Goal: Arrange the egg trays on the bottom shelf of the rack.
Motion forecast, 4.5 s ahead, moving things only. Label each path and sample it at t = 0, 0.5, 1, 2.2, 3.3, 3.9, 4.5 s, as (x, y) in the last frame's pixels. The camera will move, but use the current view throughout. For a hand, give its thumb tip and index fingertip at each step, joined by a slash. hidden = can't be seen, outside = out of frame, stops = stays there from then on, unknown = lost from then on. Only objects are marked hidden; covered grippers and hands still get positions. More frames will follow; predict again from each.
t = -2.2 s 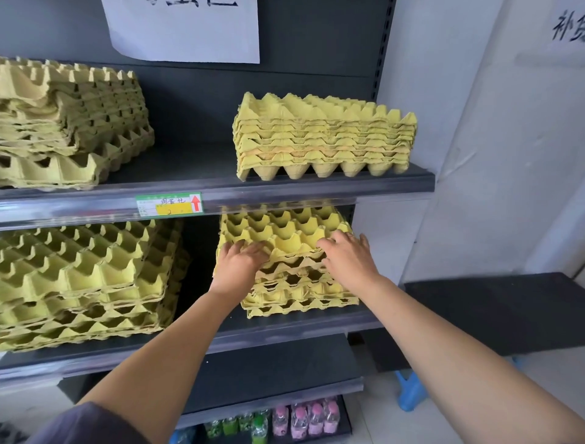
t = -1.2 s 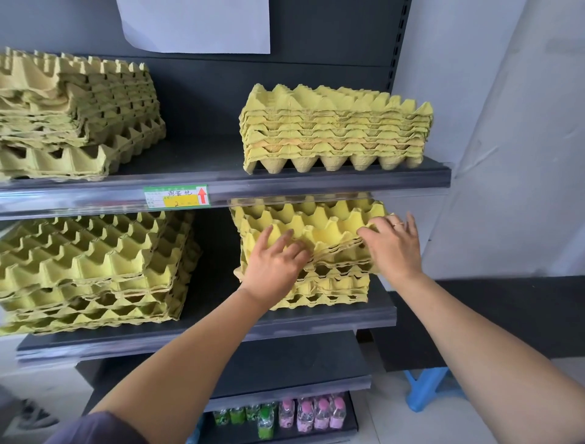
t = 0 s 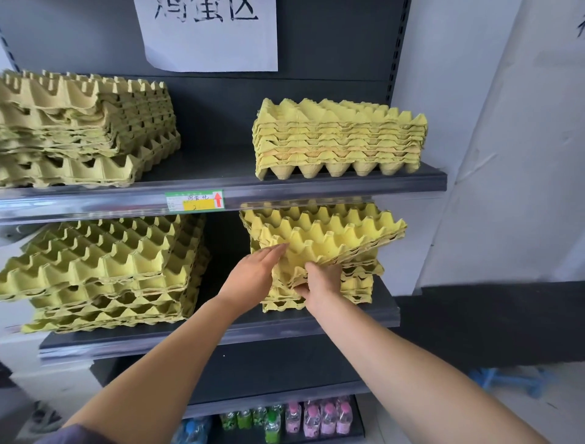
stack of yellow egg trays: (320, 236) (304, 238) (317, 240) (311, 239) (312, 242) (321, 243) (325, 243)
left hand: (265, 266)/(286, 237) (298, 263)/(304, 233) (301, 286)/(305, 244) (298, 267)/(303, 243) (257, 251)/(251, 252) (270, 247)/(261, 246) (275, 249)/(262, 244)
right hand: (304, 267)/(316, 264) (364, 251)/(362, 240) (373, 241)/(376, 241) (369, 234)/(371, 226) (370, 234)/(366, 236) (384, 237)/(388, 239) (383, 241)/(380, 242)

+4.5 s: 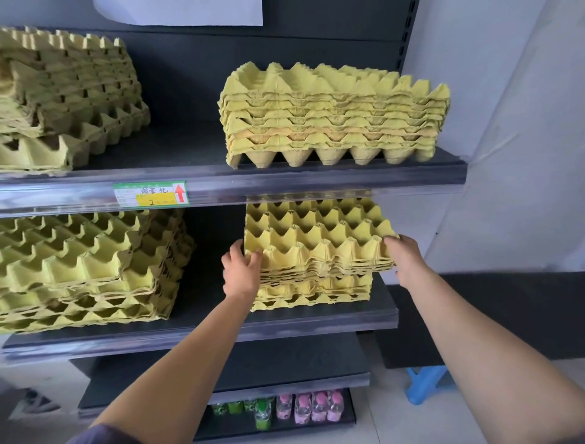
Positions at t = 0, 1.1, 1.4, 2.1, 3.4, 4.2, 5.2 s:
stack of yellow egg trays: (316, 240) (317, 238) (311, 237) (347, 230) (322, 226) (313, 238) (309, 238)
left hand: (257, 247)/(244, 240) (370, 262)/(371, 234) (359, 279)/(364, 245) (324, 267)/(338, 241) (292, 247)/(314, 225) (301, 274)/(313, 243) (260, 249)/(242, 247)
right hand: (384, 239)/(380, 238) (374, 210)/(365, 228) (365, 222)/(360, 228) (341, 248)/(367, 248) (378, 225)/(380, 230) (368, 248)/(371, 251) (368, 247)/(369, 247)

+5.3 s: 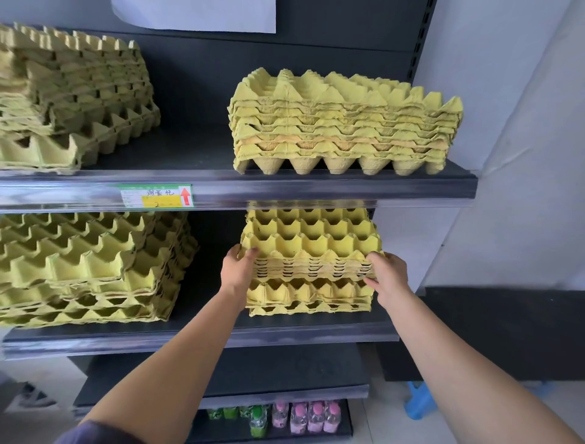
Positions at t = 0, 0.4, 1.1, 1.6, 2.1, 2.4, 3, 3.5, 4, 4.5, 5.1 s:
stack of yellow egg trays: (311, 244) (308, 247) (307, 244) (316, 250) (315, 255) (311, 248) (306, 251) (299, 258) (299, 260) (299, 263) (297, 266)
left hand: (257, 247)/(239, 246) (255, 251)/(238, 250) (252, 277)/(242, 247) (246, 270)/(255, 227) (273, 297)/(305, 253) (305, 273)/(320, 246) (289, 293)/(306, 265) (271, 307)/(302, 273) (281, 292)/(313, 266) (288, 301)/(315, 266) (257, 274)/(252, 254)
right hand: (368, 256)/(369, 257) (362, 252)/(373, 259) (273, 255)/(295, 275) (317, 266)/(325, 270) (370, 262)/(366, 267) (367, 220)/(362, 235) (367, 249)/(360, 244) (362, 259)/(362, 245) (364, 266)/(363, 251) (363, 278)/(364, 268) (359, 281)/(363, 276)

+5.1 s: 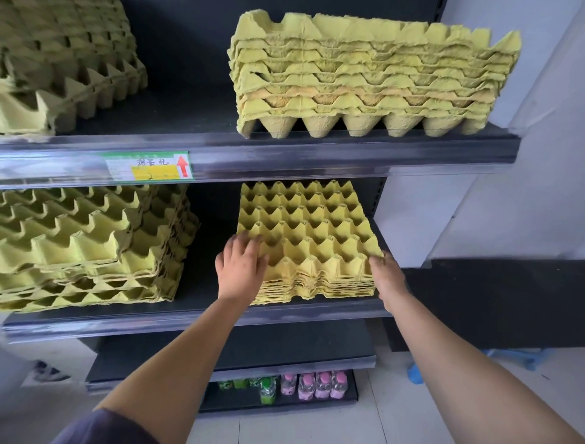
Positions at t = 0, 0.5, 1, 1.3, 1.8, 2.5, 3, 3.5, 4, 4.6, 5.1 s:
stack of yellow egg trays: (307, 242) (303, 240) (298, 235) (301, 238) (316, 235) (314, 238) (324, 235) (332, 239) (323, 240) (325, 236) (315, 236)
left hand: (265, 251)/(258, 230) (248, 259)/(244, 266) (234, 243)/(235, 254) (237, 238)/(234, 249) (255, 244)/(251, 249) (251, 240)/(246, 250) (261, 241)/(257, 245) (264, 247)/(254, 226) (295, 264)/(303, 225) (314, 268)/(311, 238) (288, 292)/(297, 255)
right hand: (374, 256)/(377, 250) (368, 254)/(370, 269) (365, 232)/(361, 249) (363, 239)/(364, 250) (379, 241)/(374, 249) (383, 241)/(389, 261) (301, 237)/(312, 270) (325, 243)/(337, 263) (369, 248)/(366, 249) (372, 219)/(371, 231) (367, 247)/(369, 221)

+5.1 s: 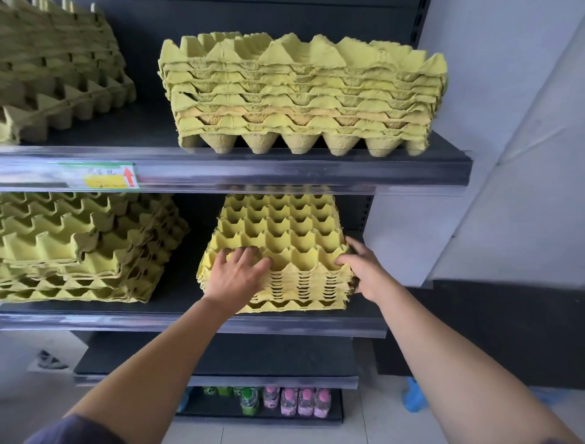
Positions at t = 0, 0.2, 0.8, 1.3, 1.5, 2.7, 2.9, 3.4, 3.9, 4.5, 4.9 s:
stack of yellow egg trays: (279, 249) (277, 251) (284, 253) (286, 254) (287, 255) (291, 258) stops
stack of yellow egg trays: (78, 240) (78, 240) (78, 240) (78, 240) (78, 240) (51, 233) (59, 231) (71, 224) (74, 227) (77, 227) (67, 228)
left hand: (249, 303)/(259, 267) (260, 290)/(267, 261) (264, 289)/(276, 265) (266, 293)/(281, 269) (268, 295)/(281, 267) outside outside outside outside outside outside
right hand: (333, 264)/(341, 237) (330, 268)/(336, 241) (343, 279)/(346, 253) (324, 299)/(320, 299) (320, 296)/(318, 297) (13, 267)/(15, 227) (30, 260)/(20, 225) (69, 237)/(35, 212) (73, 241)/(59, 213) outside outside

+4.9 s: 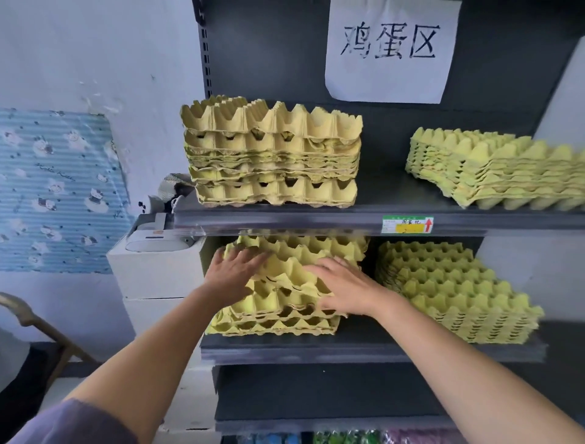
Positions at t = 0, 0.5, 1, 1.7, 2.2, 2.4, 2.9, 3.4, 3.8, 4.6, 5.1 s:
stack of yellow egg trays: (291, 267) (290, 264) (290, 264) (302, 267) (298, 269) (297, 269) (314, 263) (300, 265) (296, 269) (294, 277) (280, 271)
left hand: (254, 284)/(270, 243) (282, 280)/(291, 252) (276, 278)/(287, 254) (286, 276)/(297, 264) (379, 294)/(356, 260) (368, 305)/(355, 270) (337, 299)/(347, 270) (270, 282)/(289, 260) (269, 295)/(288, 270) (269, 308)/(288, 283) (250, 290)/(269, 271)
right hand: (318, 299)/(304, 262) (359, 273)/(323, 251) (352, 274)/(326, 261) (331, 303)/(316, 291) (389, 275)/(379, 272) (392, 280)/(385, 275) (371, 286)/(362, 249) (322, 289)/(320, 262) (322, 294)/(314, 269) (349, 280)/(359, 289) (336, 273)/(332, 273)

